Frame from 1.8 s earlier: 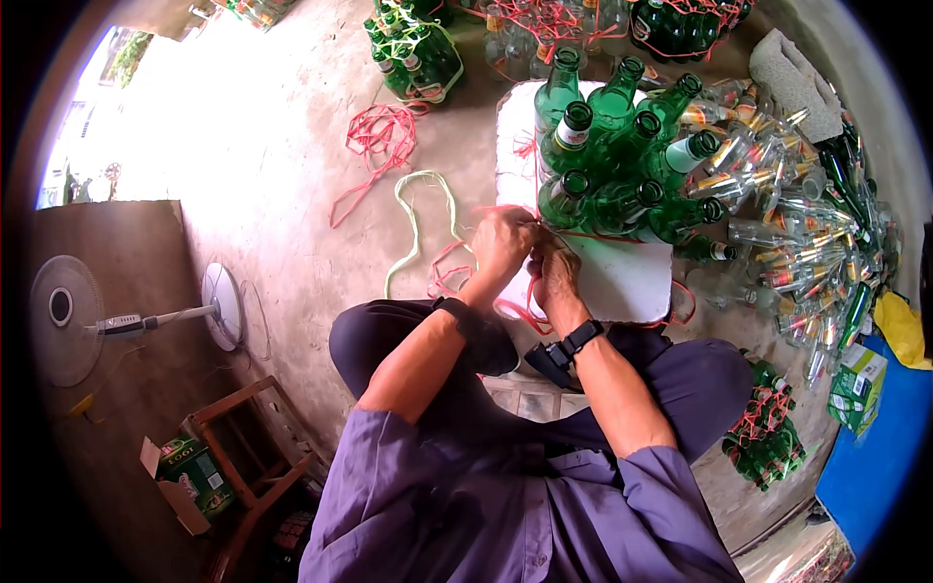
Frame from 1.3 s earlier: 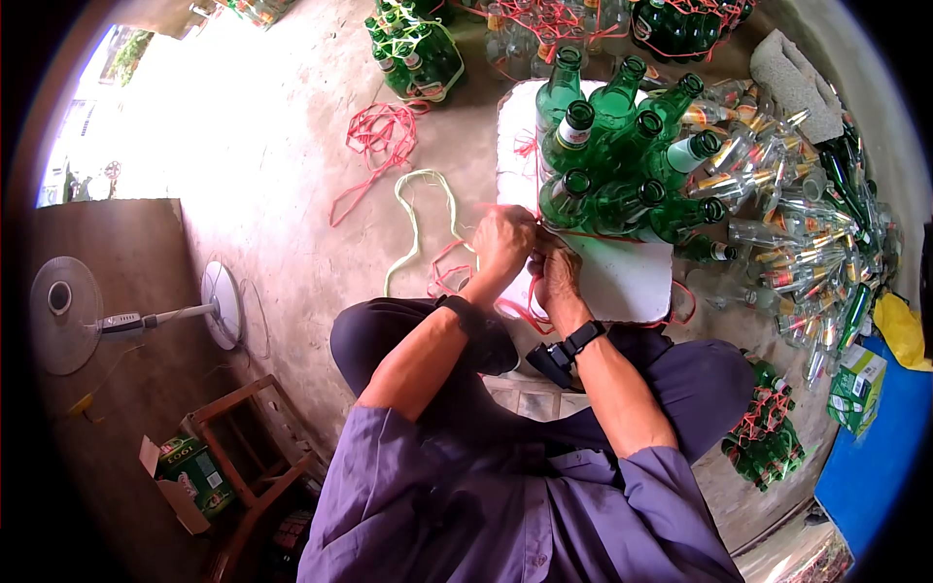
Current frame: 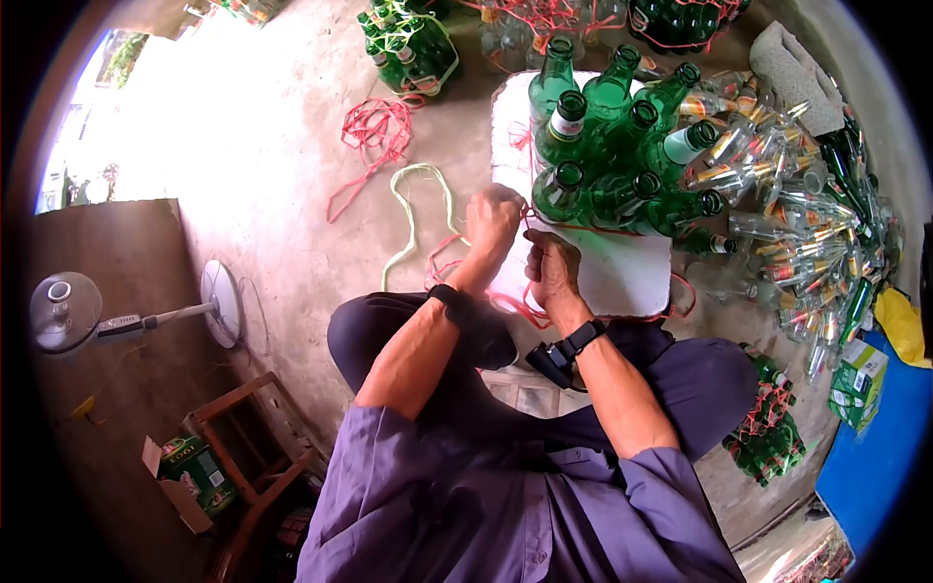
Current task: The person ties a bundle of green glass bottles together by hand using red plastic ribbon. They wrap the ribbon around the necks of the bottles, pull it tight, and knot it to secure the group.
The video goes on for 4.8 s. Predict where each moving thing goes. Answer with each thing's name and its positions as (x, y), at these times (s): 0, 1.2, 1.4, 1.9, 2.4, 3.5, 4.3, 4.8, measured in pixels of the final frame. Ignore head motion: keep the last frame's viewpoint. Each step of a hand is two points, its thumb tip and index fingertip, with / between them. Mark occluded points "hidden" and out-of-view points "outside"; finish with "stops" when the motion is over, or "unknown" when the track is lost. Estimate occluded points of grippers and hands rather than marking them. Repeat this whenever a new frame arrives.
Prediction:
red plastic ribbon: (526, 223) (536, 225) (537, 224) (537, 228) (538, 227) (568, 257) (550, 211) (549, 192)
left hand: (519, 196)/(514, 198) (526, 197)/(525, 207) (529, 206)/(526, 208) (526, 197)/(525, 206) (527, 184)/(523, 192) (557, 264)/(573, 242) (498, 202)/(528, 205) (528, 185)/(543, 151)
right hand: (529, 230)/(531, 234) (543, 243)/(541, 247) (541, 245)/(538, 250) (539, 254)/(532, 252) (541, 263)/(534, 252) (561, 259)/(562, 259) (578, 224)/(590, 246) (560, 221)/(556, 240)

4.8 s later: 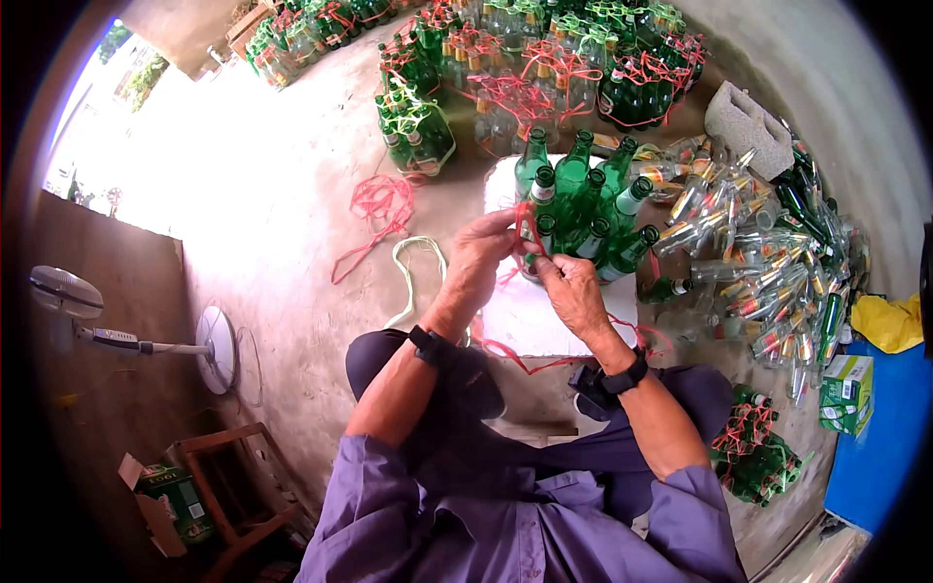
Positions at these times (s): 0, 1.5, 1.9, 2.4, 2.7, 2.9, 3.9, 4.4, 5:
red plastic ribbon: (531, 236) (532, 284) (512, 285) (574, 268) (538, 295) (525, 301) (525, 276) (529, 296) (556, 291)
left hand: (516, 231)/(526, 207) (558, 233)/(560, 220) (556, 234)/(557, 220) (553, 229)/(549, 223) (556, 233)/(555, 228) (555, 234)/(551, 224) (511, 297)/(517, 289) (522, 320)/(533, 321) (581, 368)/(584, 378)
right hand: (539, 256)/(537, 273) (517, 304)/(532, 309) (489, 313)/(503, 319) (602, 289)/(595, 313) (533, 322)/(548, 334) (515, 341)/(525, 349) (495, 386)/(501, 384) (575, 382)/(574, 372) (579, 332)/(558, 322)

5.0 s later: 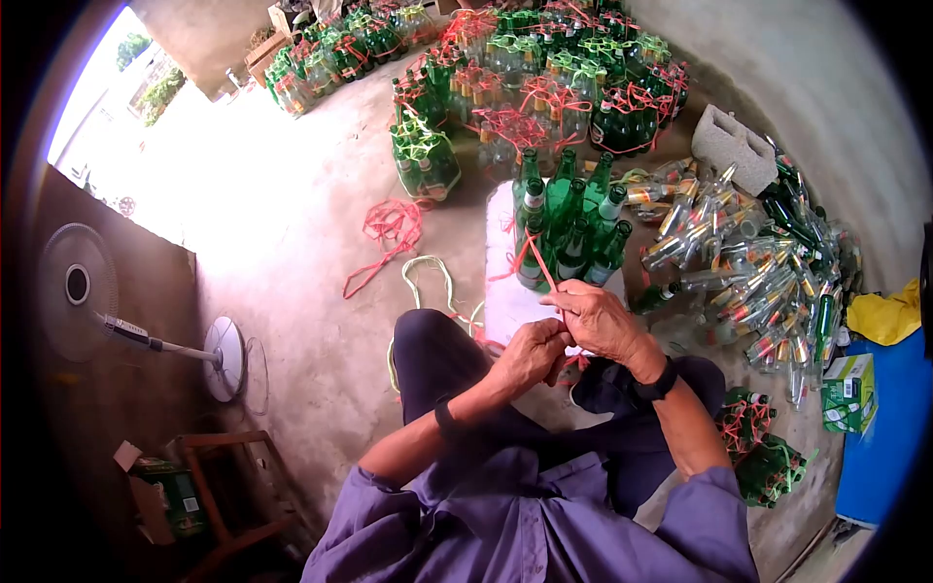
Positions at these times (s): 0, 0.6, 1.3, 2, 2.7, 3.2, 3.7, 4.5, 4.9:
red plastic ribbon: (544, 270) (598, 262) (637, 254) (614, 191) (585, 253) (560, 243) (549, 243) (571, 244) (571, 243)
left hand: (567, 334)/(572, 346) (580, 296)/(581, 283) (625, 351)/(629, 344) (475, 130)/(492, 137) (479, 183)/(480, 197) (499, 280)/(501, 289) (526, 331)/(534, 338) (556, 227)/(528, 195) (547, 226)/(525, 185)
right hand: (565, 305)/(546, 296) (641, 284)/(625, 274) (667, 242)/(653, 249) (669, 218)/(661, 226) (636, 215)/(633, 223) (637, 244)/(633, 249) (522, 254)/(514, 263) (524, 268)/(526, 283) (530, 271)/(525, 284)

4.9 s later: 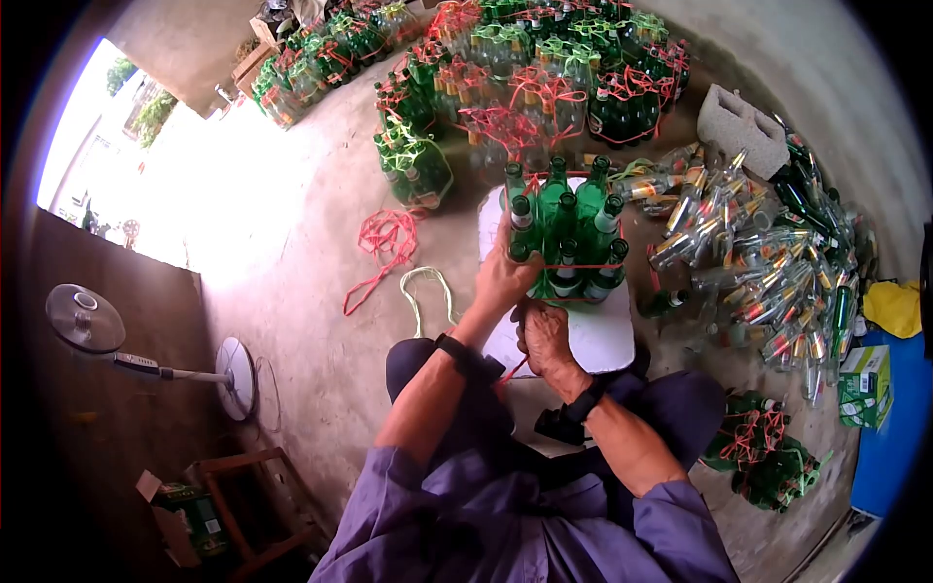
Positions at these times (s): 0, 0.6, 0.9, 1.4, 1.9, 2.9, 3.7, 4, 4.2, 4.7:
red plastic ribbon: (563, 267) (567, 266) (571, 265) (577, 265) (567, 266) (548, 317) (556, 326) (573, 301) (568, 283) (566, 282)
left hand: (536, 250)/(509, 203) (538, 249)/(514, 198) (537, 247)/(515, 198) (538, 251)/(517, 226) (542, 252)/(527, 239) (537, 253)/(524, 253) (534, 254)/(523, 253) (533, 252)/(524, 243) stops
right hand: (519, 302)/(514, 316) (526, 297)/(528, 315) (529, 298)/(530, 319) (533, 295)/(533, 313) (528, 318)/(523, 323) (547, 247)/(559, 257) (539, 275)/(555, 276) (579, 198)/(597, 202) (557, 166)/(580, 159) (551, 175)/(561, 163)

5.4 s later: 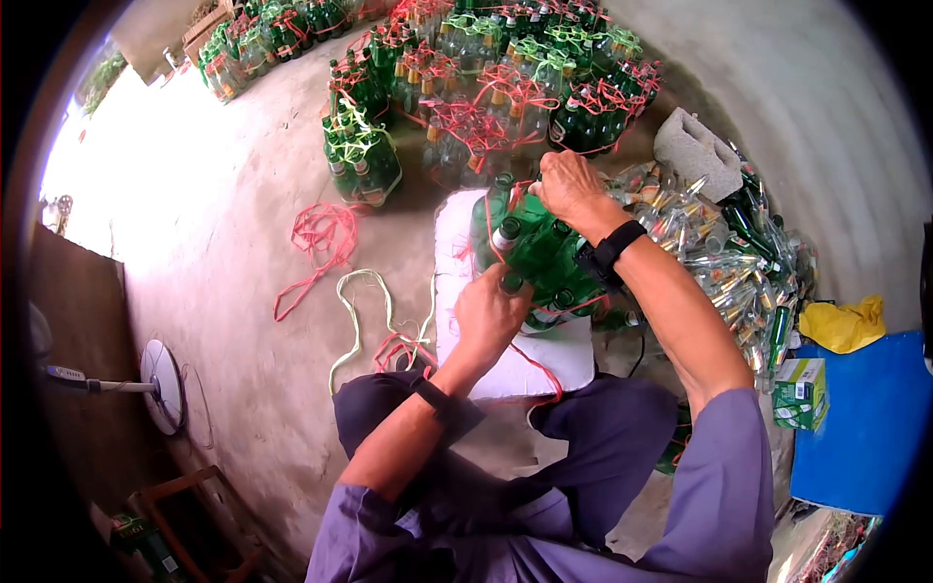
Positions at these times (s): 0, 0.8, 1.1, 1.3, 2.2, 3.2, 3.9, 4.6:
single green glass bottle: (612, 319) hidden hidden hidden (613, 318) (678, 262) (585, 251) (565, 243)
right hand: (532, 183)/(554, 175) (551, 225)/(566, 218) (555, 227)/(571, 222) (559, 228)/(580, 216) (628, 309)/(639, 313) (780, 261)/(771, 263) (630, 206)/(656, 222) (602, 180)/(628, 189)

